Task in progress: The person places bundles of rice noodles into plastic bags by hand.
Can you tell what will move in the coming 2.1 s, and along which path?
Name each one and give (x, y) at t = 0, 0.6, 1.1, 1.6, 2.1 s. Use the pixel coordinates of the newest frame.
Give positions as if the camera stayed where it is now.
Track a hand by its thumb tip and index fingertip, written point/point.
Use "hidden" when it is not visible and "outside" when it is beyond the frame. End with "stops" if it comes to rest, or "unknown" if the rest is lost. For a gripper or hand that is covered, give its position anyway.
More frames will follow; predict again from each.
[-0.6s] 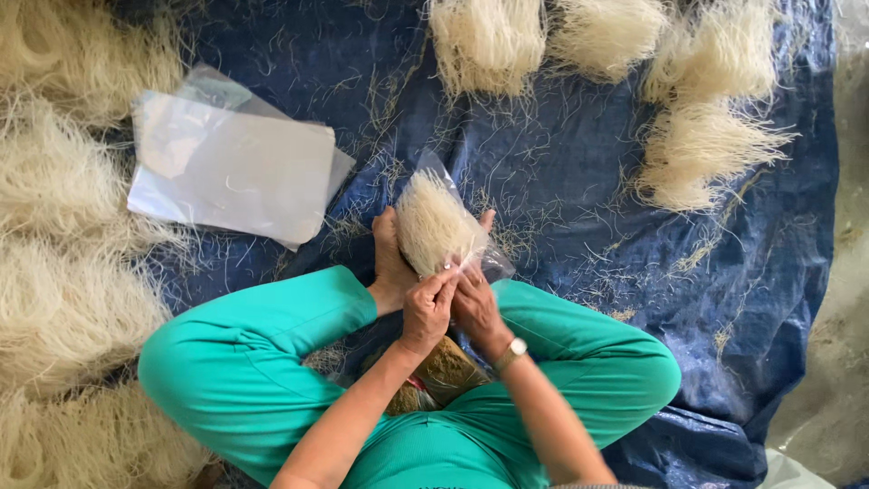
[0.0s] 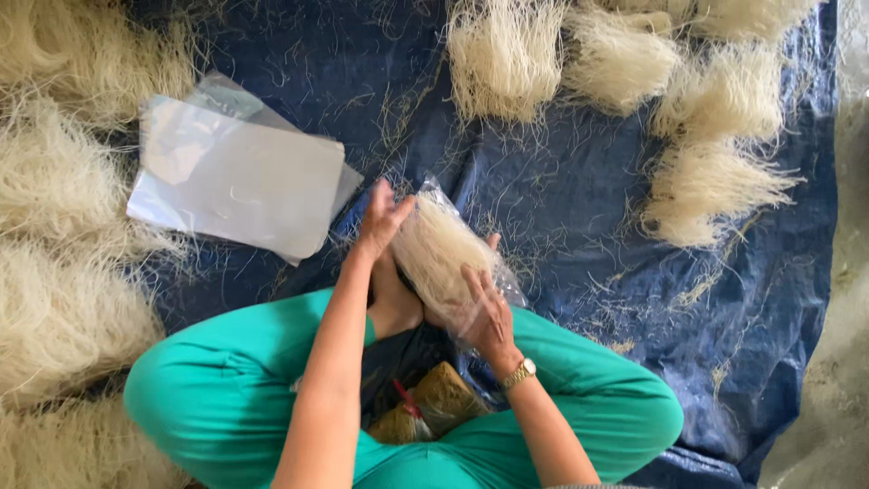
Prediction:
bundle of white rice noodles: (440, 255) (446, 249) (450, 246) (461, 243) (440, 235)
clear plastic bag: (459, 269) (469, 262) (472, 258) (486, 257) (506, 269)
left hand: (416, 205)/(394, 193) (446, 206)/(423, 212) (445, 209)/(425, 201) (460, 211)/(450, 205) (535, 285)/(532, 218)
right hand: (447, 314)/(462, 272) (460, 287)/(455, 255) (471, 276)/(472, 252) (448, 281)/(454, 245) (504, 284)/(520, 276)

